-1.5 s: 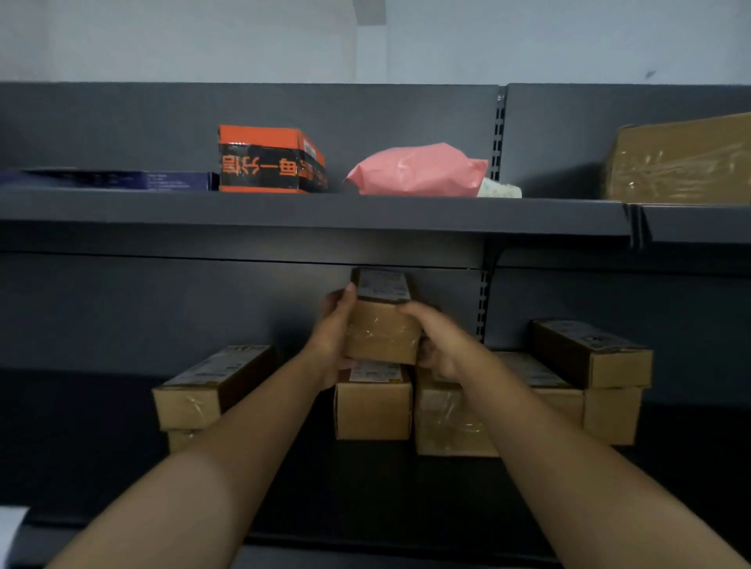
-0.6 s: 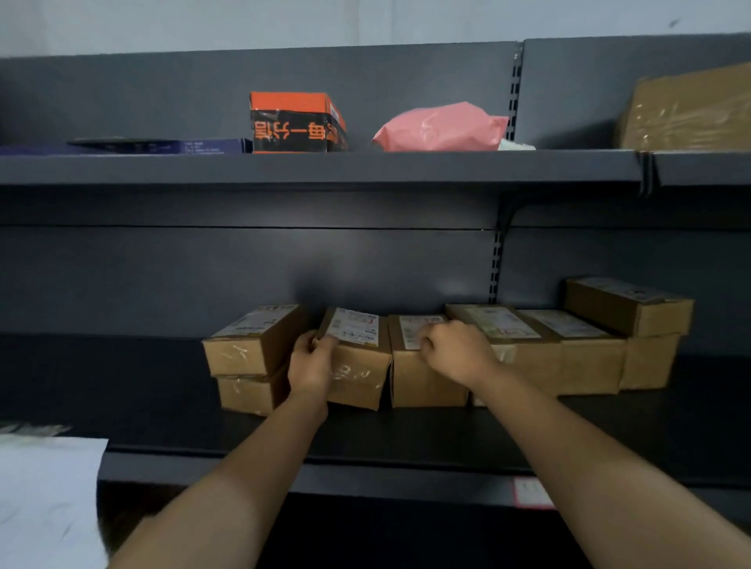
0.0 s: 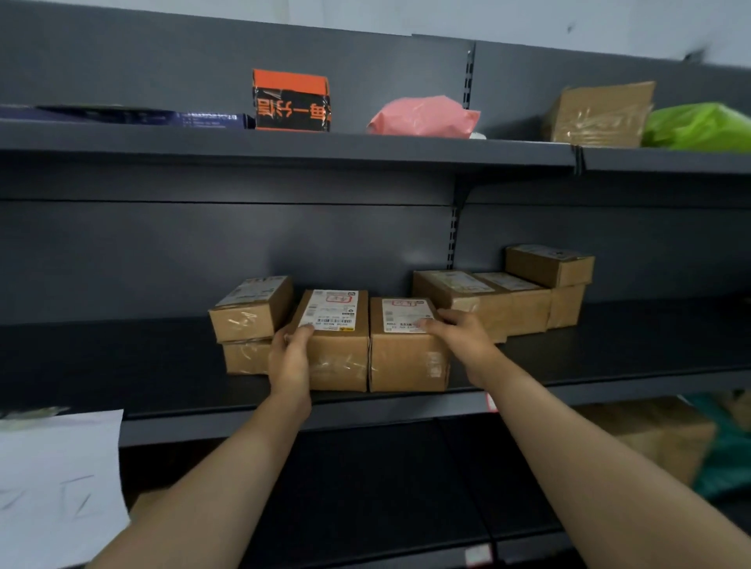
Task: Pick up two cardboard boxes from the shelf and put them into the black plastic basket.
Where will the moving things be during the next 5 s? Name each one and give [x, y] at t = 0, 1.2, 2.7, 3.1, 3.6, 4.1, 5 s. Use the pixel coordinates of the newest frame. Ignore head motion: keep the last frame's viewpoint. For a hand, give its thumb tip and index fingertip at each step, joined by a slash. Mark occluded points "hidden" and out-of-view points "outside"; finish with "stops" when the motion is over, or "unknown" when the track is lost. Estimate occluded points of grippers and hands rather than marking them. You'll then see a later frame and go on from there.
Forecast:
small cardboard box with white label and red stamp: [332, 338] [341, 319] [377, 315] [395, 281] [648, 354] outside outside
small cardboard box with white label and red stamp: [407, 343] [405, 355] [333, 332] [334, 298] [571, 363] outside outside
left hand: [309, 323]/[300, 321] [405, 332]/[372, 303] [317, 314]/[307, 325] [316, 299]/[305, 277] [528, 361]/[517, 330] outside outside
right hand: [418, 321]/[437, 311] [428, 326]/[423, 329] [389, 294]/[393, 295] [423, 276]/[420, 261] [702, 368]/[697, 351] unknown

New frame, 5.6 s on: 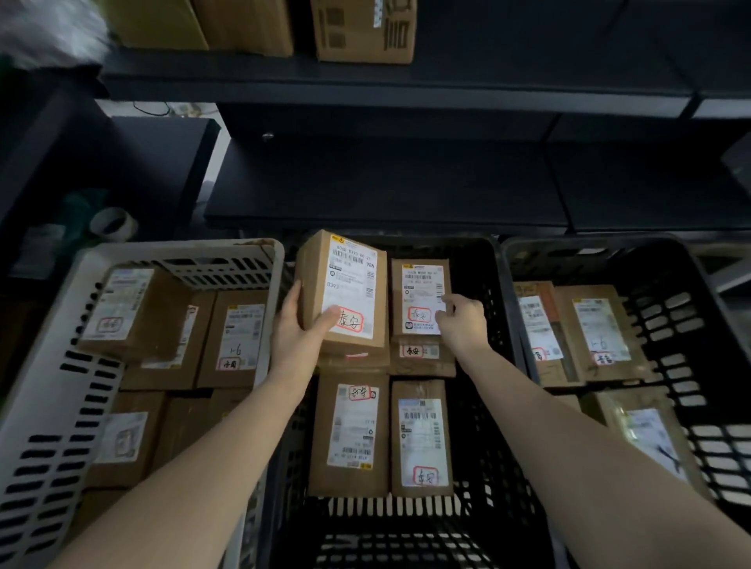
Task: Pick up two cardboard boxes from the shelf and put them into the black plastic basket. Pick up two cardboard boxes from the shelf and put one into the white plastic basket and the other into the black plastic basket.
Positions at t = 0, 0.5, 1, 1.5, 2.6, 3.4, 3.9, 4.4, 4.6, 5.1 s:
small cardboard box with white label and red stamp: [346, 291] [402, 421] [337, 417] [346, 404] stops
left hand: [338, 309]/[301, 277] [324, 369]/[331, 365] [275, 420]/[282, 407] outside unknown
right hand: [439, 311]/[445, 293] [412, 441]/[414, 394] [354, 411]/[361, 414] [160, 444]/[133, 385] unknown

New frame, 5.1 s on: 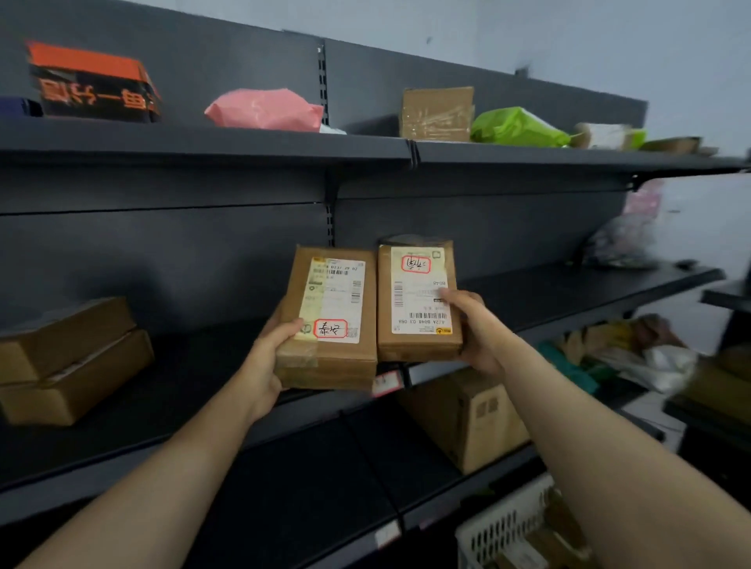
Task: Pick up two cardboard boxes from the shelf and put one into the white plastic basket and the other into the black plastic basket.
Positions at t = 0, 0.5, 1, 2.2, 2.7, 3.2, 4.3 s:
larger taped cardboard box with yellowish label: [331, 318] [587, 416] [694, 506] [607, 475] [603, 487] [609, 487] outside
taped cardboard box with white label: [418, 299] [709, 456] outside [657, 558] [648, 557] [638, 539] [649, 553]
left hand: [305, 321]/[305, 306] [539, 402]/[536, 372] [647, 481]/[619, 463] [586, 476]/[576, 456] [578, 487]/[568, 469] [583, 484]/[569, 467] outside
right hand: [433, 299]/[446, 298] [741, 436]/outside outside [652, 541]/outside [643, 568]/outside [629, 560]/[639, 562] outside

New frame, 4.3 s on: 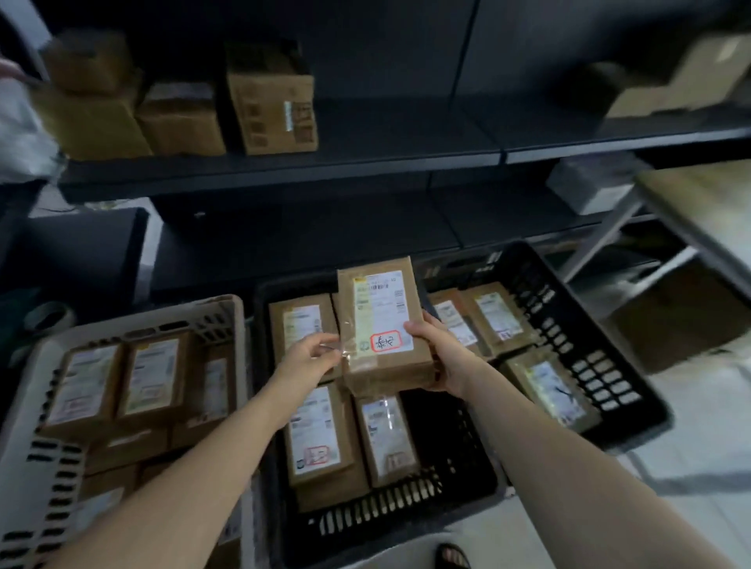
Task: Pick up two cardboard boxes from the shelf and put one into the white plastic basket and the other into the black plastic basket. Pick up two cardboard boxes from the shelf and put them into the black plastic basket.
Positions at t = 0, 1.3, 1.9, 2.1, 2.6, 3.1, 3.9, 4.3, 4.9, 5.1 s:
larger taped cardboard box with yellowish label: [383, 326] [390, 390] stops
left hand: [338, 349]/[342, 337] [355, 398]/[344, 383] [353, 408]/[342, 386] [351, 409]/[342, 390] [169, 485]/[147, 435] unknown
right hand: [402, 328]/[404, 316] [394, 384]/[417, 370] [404, 386]/[404, 376] [404, 385]/[405, 359] [288, 382]/[253, 341] unknown

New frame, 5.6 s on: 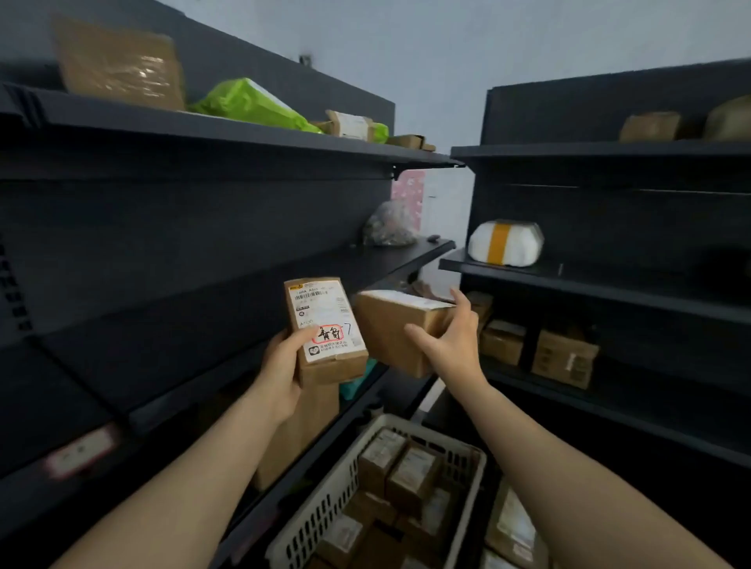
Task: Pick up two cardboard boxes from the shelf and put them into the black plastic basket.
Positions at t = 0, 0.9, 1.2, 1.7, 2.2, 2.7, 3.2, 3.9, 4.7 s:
slim cardboard box with red-circled writing: [325, 328] [563, 416] [611, 449] [708, 540] outside outside outside hidden hidden
small cardboard box marked 1-7 with end sticker: [402, 330] [661, 458] [694, 517] outside outside outside outside hidden hidden
left hand: [318, 329]/[319, 321] [604, 410]/[600, 416] [648, 443]/[635, 433] [737, 539]/[709, 506] outside outside outside [368, 461]/[364, 427] unknown
right hand: [406, 325]/[450, 284] [725, 451]/[698, 457] [743, 480]/[705, 514] outside outside outside outside [435, 445]/[425, 405] unknown

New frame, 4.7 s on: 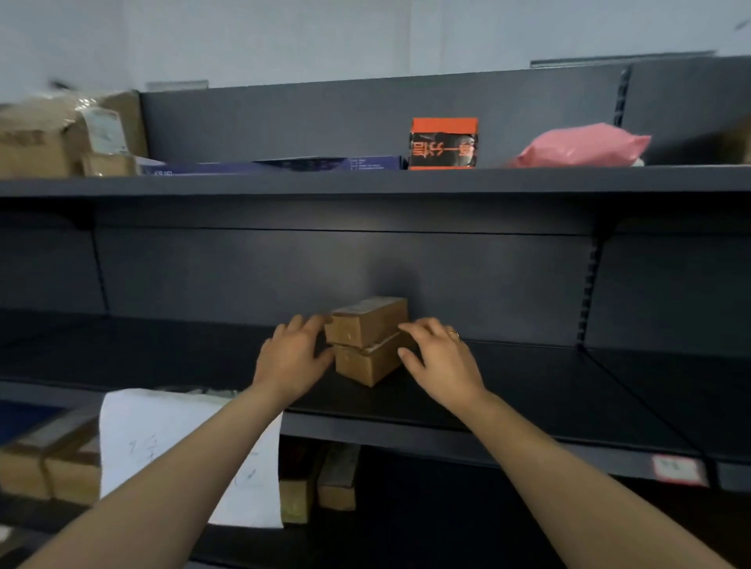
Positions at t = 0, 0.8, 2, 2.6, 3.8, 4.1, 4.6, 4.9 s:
slim cardboard box with white label: [366, 320] [352, 314] [404, 343] [384, 328] [400, 336] [463, 328] outside hidden
slim cardboard box with label marked 1-7: [371, 358] [373, 355] [435, 375] [393, 368] [359, 357] [404, 348] outside hidden
left hand: [333, 346]/[328, 319] [341, 318]/[345, 321] [388, 325]/[367, 310] [371, 348]/[385, 333] [358, 343]/[347, 340] [399, 350]/[392, 320] outside unknown
right hand: [400, 346]/[400, 320] [368, 339]/[387, 335] [453, 342]/[482, 325] [413, 339]/[412, 329] [414, 335]/[415, 334] [473, 342]/[482, 334] outside unknown

